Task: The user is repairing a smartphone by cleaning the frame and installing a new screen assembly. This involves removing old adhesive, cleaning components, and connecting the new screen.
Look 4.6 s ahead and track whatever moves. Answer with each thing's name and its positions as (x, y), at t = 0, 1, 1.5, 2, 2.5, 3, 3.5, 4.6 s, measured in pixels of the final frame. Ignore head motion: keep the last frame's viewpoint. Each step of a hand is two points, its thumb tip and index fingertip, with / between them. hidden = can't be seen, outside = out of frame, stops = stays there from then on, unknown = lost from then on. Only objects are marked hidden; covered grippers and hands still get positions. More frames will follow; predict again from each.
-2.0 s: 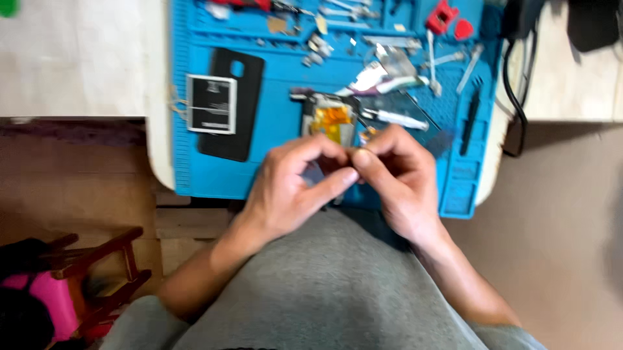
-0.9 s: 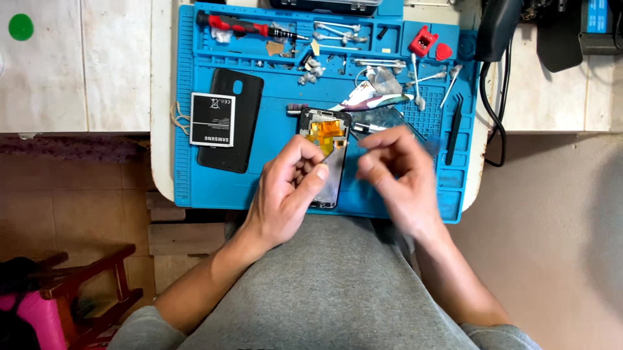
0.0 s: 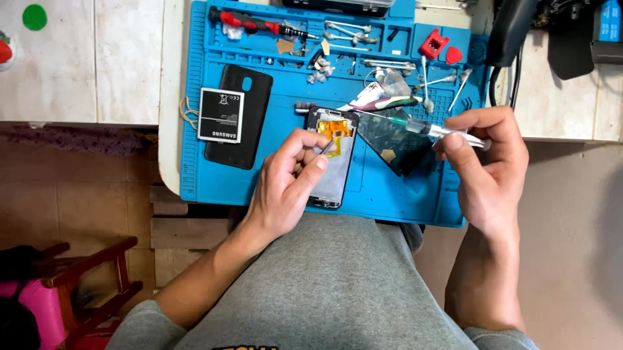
clear syringe with green needle hub: (438, 131) (414, 142) (419, 140) (438, 121) (420, 133) (405, 142) stops
purple and white toothbrush: (358, 106) (358, 106) (358, 106) (358, 106) (355, 108) (370, 94) (447, 43) (380, 151)
left hand: (323, 159)/(326, 151) (325, 160)/(331, 146) (325, 157)/(332, 144) (321, 158)/(330, 144) (323, 160)/(331, 143) (321, 157)/(332, 140) (324, 157)/(333, 141) (321, 153)/(332, 128)
right hand: (450, 134)/(456, 127) (432, 139)/(440, 136) (435, 140)/(444, 135) (440, 124)/(455, 122) (371, 112)/(370, 92) (389, 102)/(395, 92) (443, 69)/(448, 57) (390, 171)/(394, 159)

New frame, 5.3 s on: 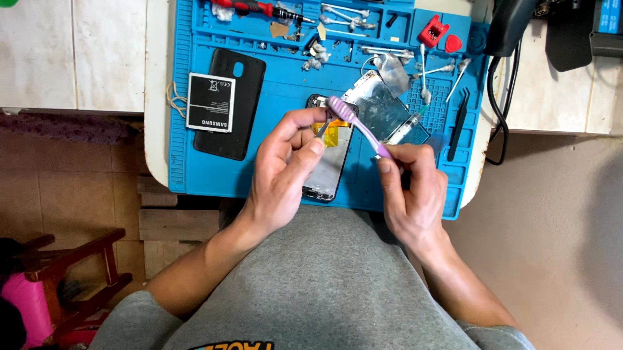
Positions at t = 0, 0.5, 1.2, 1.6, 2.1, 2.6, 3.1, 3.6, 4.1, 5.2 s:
purple and white toothbrush: (377, 145) (393, 139) (368, 153) (376, 150) (378, 150) (376, 156) (375, 155) (383, 150) (388, 146) (373, 152)
right hand: (386, 162)/(389, 153) (403, 156)/(404, 145) (375, 166)/(380, 158) (383, 166)/(386, 159) (385, 166)/(389, 160) (380, 169)/(385, 160) (381, 169)/(386, 163) (389, 165)/(393, 156) (399, 157)/(398, 151) (380, 169)/(376, 154)

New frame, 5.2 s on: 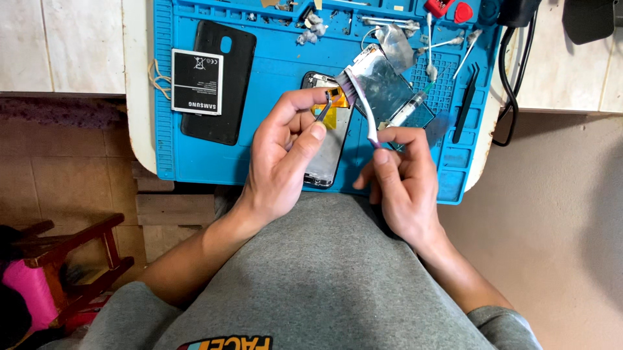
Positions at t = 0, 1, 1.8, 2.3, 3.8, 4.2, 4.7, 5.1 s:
purple and white toothbrush: (374, 136) (364, 144) (372, 139) (409, 108) (407, 93) stops
white cotton swab: (430, 46) (430, 46) (430, 46) (430, 46) (383, 120) (386, 116) (377, 123) (375, 124)
small orange flex cable component: (333, 93) (322, 80) (327, 89) (334, 90) (360, 103) stops
dark metal tweezers: (323, 113) (313, 102) (318, 109) (323, 110) (345, 122) stops
left hand: (318, 128)/(327, 97) (310, 117)/(318, 86) (314, 123)/(321, 92) (320, 123)/(326, 94) (344, 132)/(349, 109) stops
right hand: (382, 154)/(377, 138) (373, 162)/(362, 133) (375, 155)/(377, 125) (411, 119)/(420, 113) (387, 123)/(398, 128) (390, 121)/(400, 128) (380, 128)/(390, 138) (377, 129)/(390, 139)

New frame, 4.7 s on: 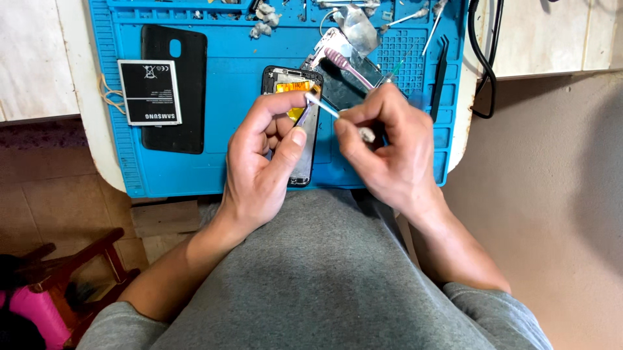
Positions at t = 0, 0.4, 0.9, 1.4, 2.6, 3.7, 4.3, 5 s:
white cotton swab: (337, 115) (335, 116) (342, 107) (336, 113) (341, 107) (356, 95) (379, 99) (374, 84)
small orange flex cable component: (314, 92) (313, 93) (311, 94) (313, 91) (310, 90) (334, 115) (332, 114) (318, 110)
dark metal tweezers: (302, 118) (301, 118) (301, 117) (301, 117) (300, 117) hidden (298, 145) (304, 122)
left hand: (301, 131)/(306, 103) (301, 132)/(306, 104) (298, 131)/(304, 103) (298, 132)/(304, 102) (298, 131)/(304, 102) (306, 138)/(326, 115) (308, 146)/(320, 118) (300, 134)/(305, 123)
right hand: (341, 120)/(353, 128) (339, 121)/(352, 129) (347, 110)/(358, 119) (340, 116)/(353, 124) (345, 111)/(359, 119) (341, 103)/(356, 120) (351, 105)/(361, 120) (381, 92)/(385, 97)

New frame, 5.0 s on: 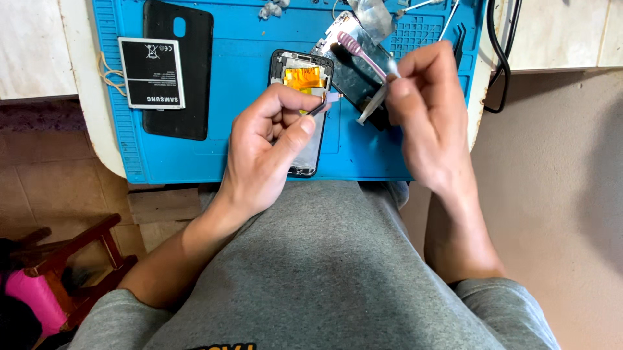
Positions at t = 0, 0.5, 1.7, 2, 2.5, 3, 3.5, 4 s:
clear syringe with green needle hub: (376, 101) (376, 101) (468, 77) (455, 80) (427, 85) (422, 85) (420, 82) (415, 85)
purple and white toothbrush: (376, 67) (386, 79) (420, 59) stops
white cotton swab: (394, 71) (360, 128) stops
small orange flex cable component: (331, 97) (329, 95) (331, 91) (331, 90) (326, 84) stops
left hand: (312, 122)/(317, 111) (311, 120)/(316, 106) (312, 116)/(317, 104) (314, 115)/(318, 101) (308, 111)/(313, 95) stops
right hand: (399, 80)/(402, 85) (396, 94)/(418, 82) (477, 89)/(513, 70) (506, 60)/(528, 63) (456, 69)/(460, 71) (444, 69)/(452, 71) (443, 69)/(449, 71) (438, 73)/(446, 75)

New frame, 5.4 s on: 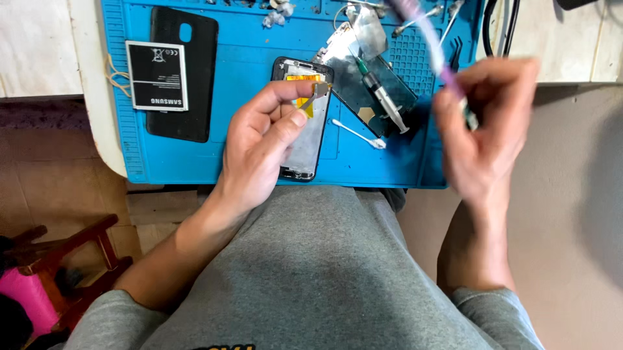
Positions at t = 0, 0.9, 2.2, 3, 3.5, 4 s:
purple and white toothbrush: (443, 66) (375, 112) (375, 72) (375, 119) (368, 127) (409, 74)
small orange flex cable component: (321, 88) (313, 80) (333, 102) (313, 87) (312, 91) (319, 87)
dark metal tweezers: (307, 104) (299, 98) (317, 116) (299, 103) stops
left hand: (302, 114)/(314, 91) (296, 110)/(314, 84) (314, 127)/(325, 109) (295, 113)/(307, 85) (297, 115)/(311, 91) (297, 117)/(309, 92)
right hand: (447, 89)/(467, 83) (383, 131)/(389, 128) (398, 104)/(362, 88) (385, 134)/(380, 112) (376, 144)/(374, 124) (412, 95)/(419, 72)

